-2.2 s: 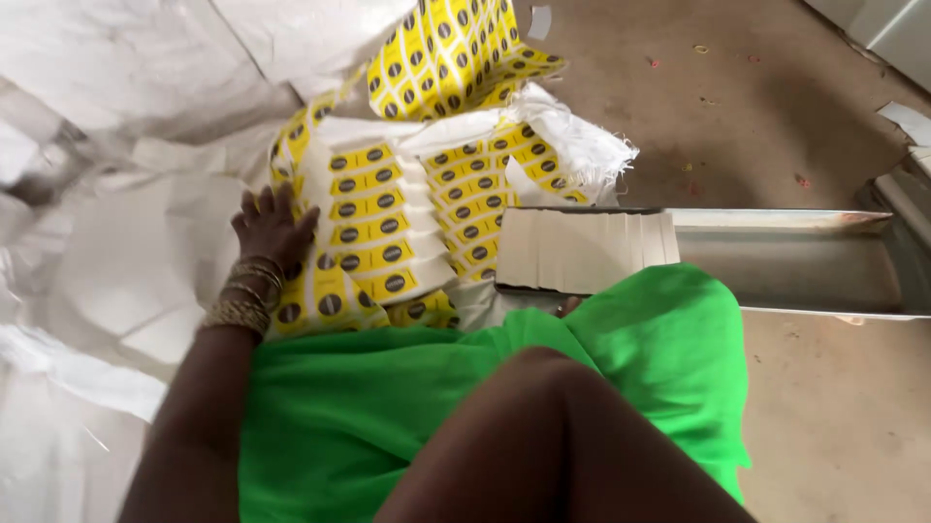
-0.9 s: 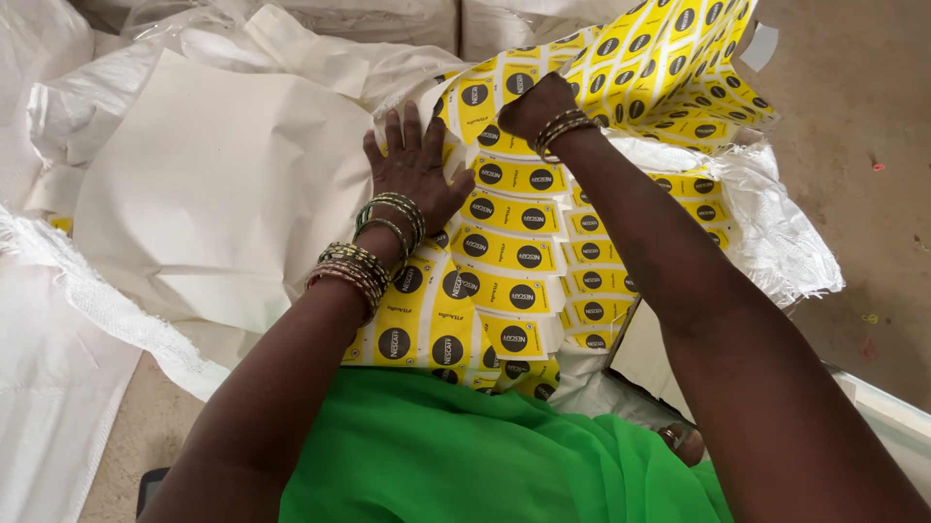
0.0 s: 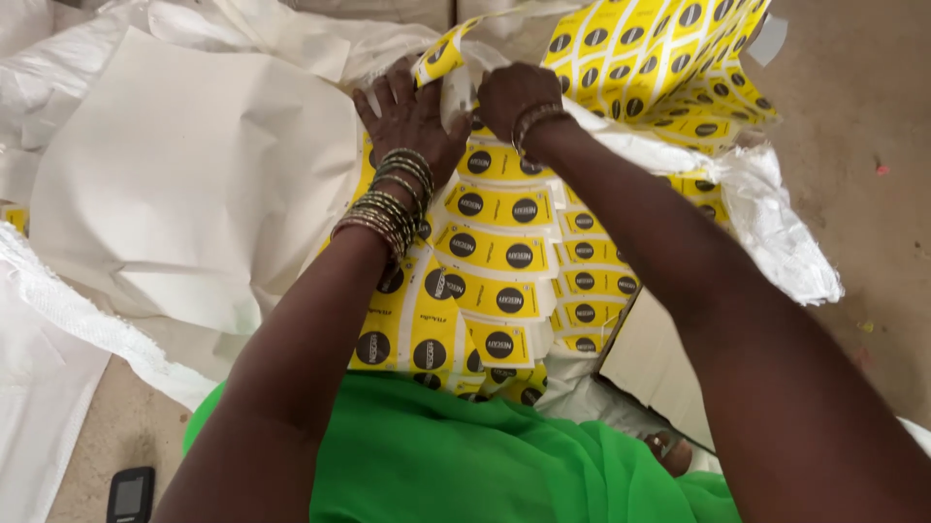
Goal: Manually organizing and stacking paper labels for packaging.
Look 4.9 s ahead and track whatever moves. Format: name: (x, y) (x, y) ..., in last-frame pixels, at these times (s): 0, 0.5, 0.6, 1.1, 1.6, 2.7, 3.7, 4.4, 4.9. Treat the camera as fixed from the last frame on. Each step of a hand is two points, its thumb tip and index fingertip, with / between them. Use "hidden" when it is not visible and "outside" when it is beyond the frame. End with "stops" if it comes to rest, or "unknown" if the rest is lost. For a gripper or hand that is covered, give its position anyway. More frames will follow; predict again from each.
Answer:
stack of yellow Nescafe labels: (503, 148) (495, 150) (493, 149) (484, 151) (483, 153) hidden (707, 408) (709, 459) (668, 334)
large yellow printed label sheet: (400, 305) (399, 304) (399, 304) (387, 303) (385, 297) (378, 278) (475, 383) stops
left hand: (469, 118)/(431, 66) (466, 100)/(418, 64) (462, 95)/(417, 65) (445, 87)/(404, 54) (443, 82)/(401, 59) (452, 56)/(414, 41) (670, 414)/(655, 387) (726, 452)/(699, 408) (643, 363)/(677, 311)
right hand: (478, 108)/(497, 98) (483, 109)/(493, 108) (472, 107)/(487, 103) (475, 73)/(494, 105) (475, 76)/(499, 112) unknown

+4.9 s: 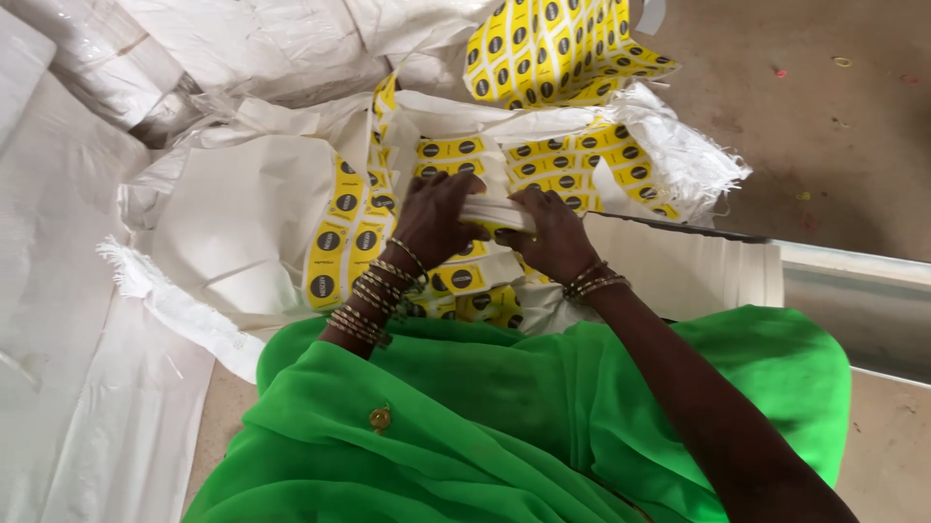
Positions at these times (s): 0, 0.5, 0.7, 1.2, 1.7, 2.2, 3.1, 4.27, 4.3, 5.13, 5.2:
stack of yellow Nescafe labels: (495, 215) (444, 236) (335, 210) (327, 230) (349, 228) (697, 284) (784, 318) (773, 322) (774, 317) (790, 319) (790, 316)
left hand: (484, 238)/(481, 194) (424, 262)/(408, 222) (327, 238)/(295, 203) (318, 262)/(276, 206) (335, 262)/(308, 216) (642, 302)/(615, 219) (745, 337)/(723, 284) (738, 333)/(667, 228) (741, 345)/(676, 233) (739, 336)/(736, 264) (736, 334)/(730, 266)
right hand: (501, 241)/(513, 199) (460, 257)/(467, 213) (367, 228)/(360, 182) (365, 240)/(346, 192) (373, 241)/(367, 198) (726, 317)/(756, 260) (834, 365)/outside (792, 363)/(842, 297) (793, 363)/(848, 294) (853, 355)/(896, 305) (849, 359)/(891, 302)

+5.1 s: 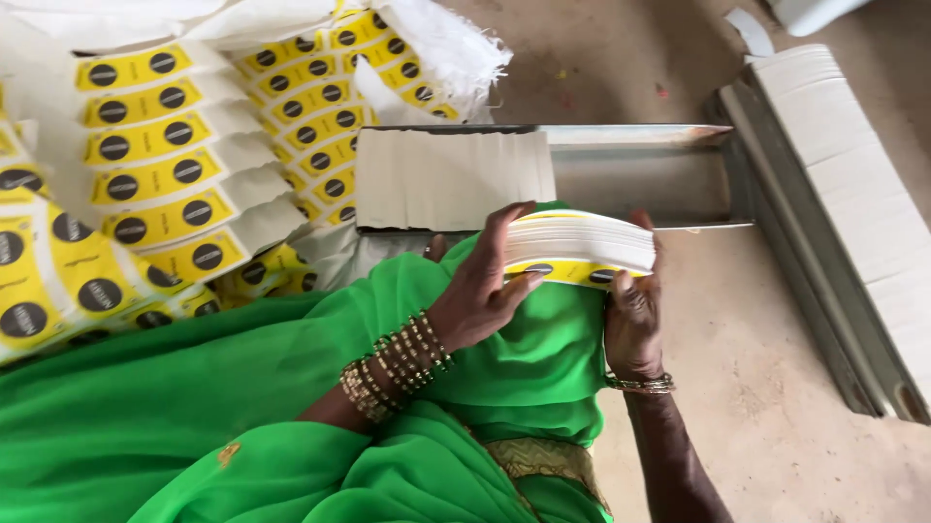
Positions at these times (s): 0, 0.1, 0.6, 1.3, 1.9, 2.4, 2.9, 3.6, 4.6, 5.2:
stack of yellow Nescafe labels: (577, 248) (578, 246) (559, 250) (569, 246) (574, 240) (579, 252) (555, 259) (537, 260) (551, 266) (541, 259)
left hand: (542, 275)/(530, 203) (539, 274)/(525, 206) (535, 275)/(518, 202) (549, 273)/(528, 220) (543, 265)/(518, 197) (550, 271)/(512, 195) (523, 275)/(512, 224) (497, 334)/(445, 234) (522, 288)/(513, 227) (509, 282)/(499, 235)
right hand: (627, 274)/(644, 216) (625, 280)/(641, 214) (575, 281)/(599, 212) (607, 267)/(649, 211) (585, 299)/(651, 205) (603, 280)/(643, 219) (560, 296)/(600, 218) (547, 291)/(564, 236) (584, 302)/(618, 232) (549, 290)/(578, 205)

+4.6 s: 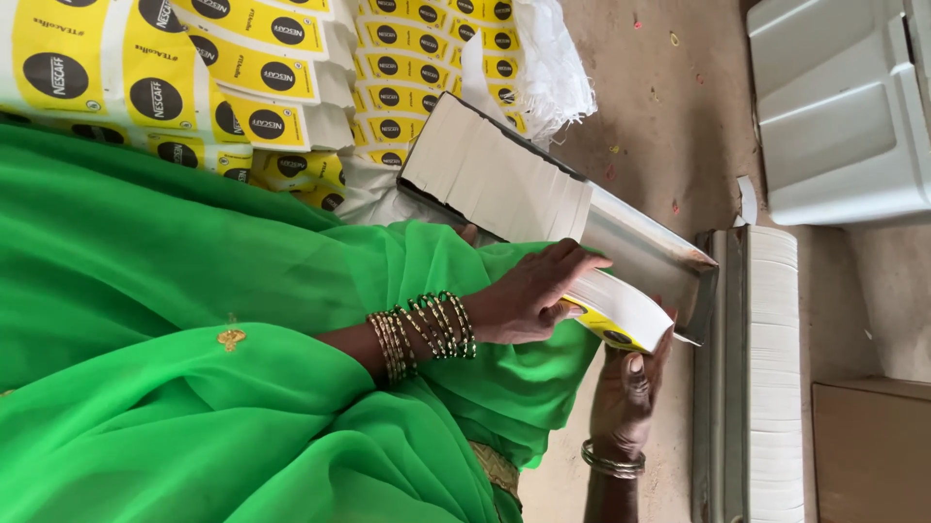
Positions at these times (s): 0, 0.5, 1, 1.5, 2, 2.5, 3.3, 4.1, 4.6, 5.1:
stack of yellow Nescafe labels: (617, 309) (609, 299) (643, 317) (718, 284) (607, 208) (599, 206) hidden hidden hidden hidden
large yellow printed label sheet: (90, 55) (90, 55) (90, 55) (90, 55) (90, 55) (90, 55) (90, 55) (149, 42) (145, 53) (156, 61)
left hand: (580, 315)/(612, 260) (570, 305)/(592, 260) (649, 349)/(662, 294) (667, 279)/(691, 202) (480, 171)/(487, 149) (468, 175)/(476, 158) (443, 179)/(444, 156) outside outside outside
right hand: (641, 356)/(675, 309) (589, 327)/(667, 271) (612, 356)/(645, 328) (709, 298)/(737, 277) (595, 212)/(622, 225) (601, 179)/(615, 163) (578, 161)/(587, 140) outside outside outside

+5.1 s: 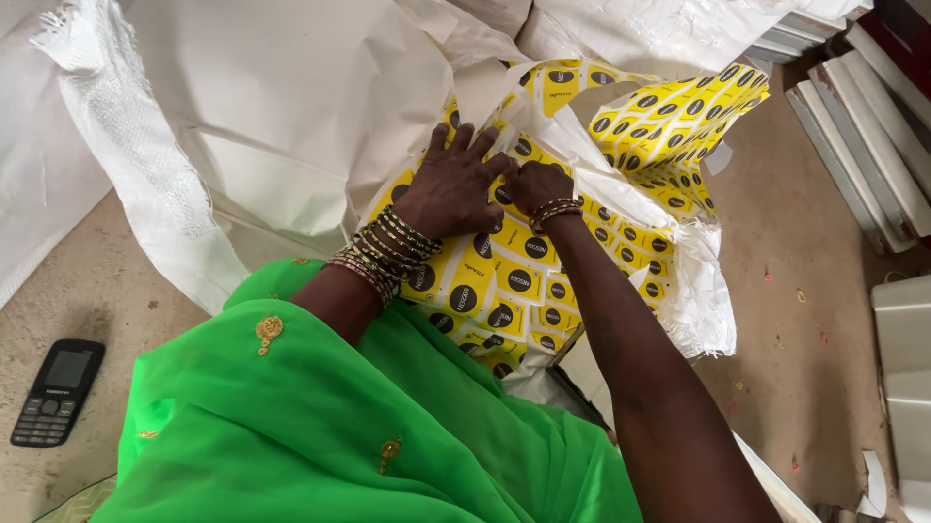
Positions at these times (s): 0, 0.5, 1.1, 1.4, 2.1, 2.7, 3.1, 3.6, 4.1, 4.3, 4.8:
stack of yellow Nescafe labels: (521, 189) (527, 184) (530, 194) (526, 184) (525, 190) (517, 187) (523, 192) (527, 199) (498, 207) (627, 226) (654, 402)
large yellow printed label sheet: (444, 261) (443, 256) (442, 262) (437, 253) (427, 253) (411, 255) (414, 251) (414, 249) (409, 250) (406, 244) (361, 197)
left hand: (492, 220)/(508, 169) (502, 202)/(515, 161) (506, 198)/(521, 155) (509, 191)/(518, 151) (503, 192)/(516, 152) (491, 185)/(504, 145) (491, 181)/(503, 144) (490, 178)/(500, 145) (485, 172)/(497, 142) (487, 174)/(496, 143) (563, 285)/(546, 257)
right hand: (507, 168)/(522, 187) (505, 191)/(510, 179) (528, 162)/(531, 191) (510, 178)/(518, 174) (521, 169)/(525, 178) (528, 150)/(530, 184) (540, 154)/(541, 187) (507, 232)/(516, 210) (502, 255)/(519, 232) (609, 254)/(627, 239) (654, 411)/(656, 379)

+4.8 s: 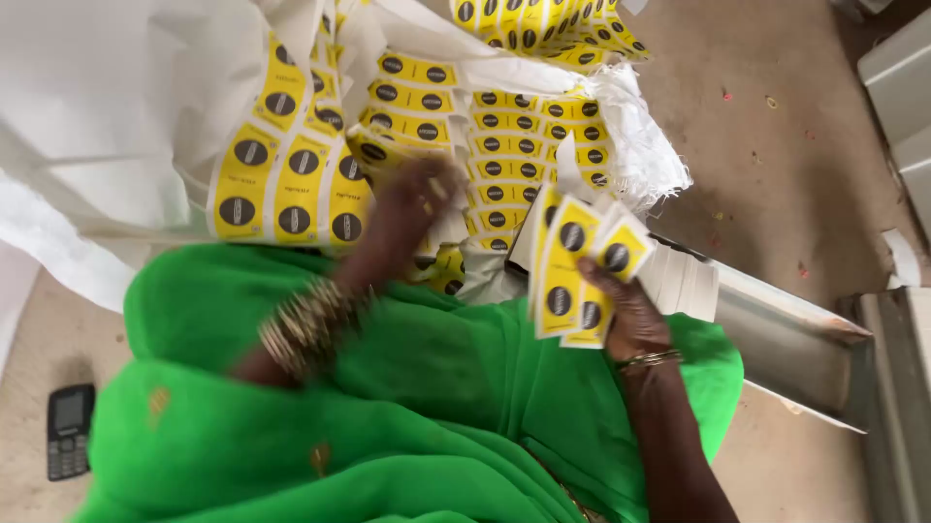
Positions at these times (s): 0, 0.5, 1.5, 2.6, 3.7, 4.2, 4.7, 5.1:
stack of yellow Nescafe labels: (585, 264) (589, 290) (821, 463) (762, 424) (749, 415) (749, 408) (759, 405) (743, 396)
left hand: (456, 188)/(439, 169) (503, 267)/(504, 268) (764, 435)/(804, 410) (729, 413)/(752, 387) (719, 408)/(721, 369) (689, 403)/(738, 370) (711, 410)/(723, 373) (728, 392)/(724, 357)
right hand: (582, 272)/(584, 244) (589, 278)/(569, 272) (767, 462)/(832, 440) (750, 440)/(829, 413) (759, 443)/(800, 424) (749, 434)/(796, 399) (766, 415)/(853, 391) (768, 438)/(807, 410)

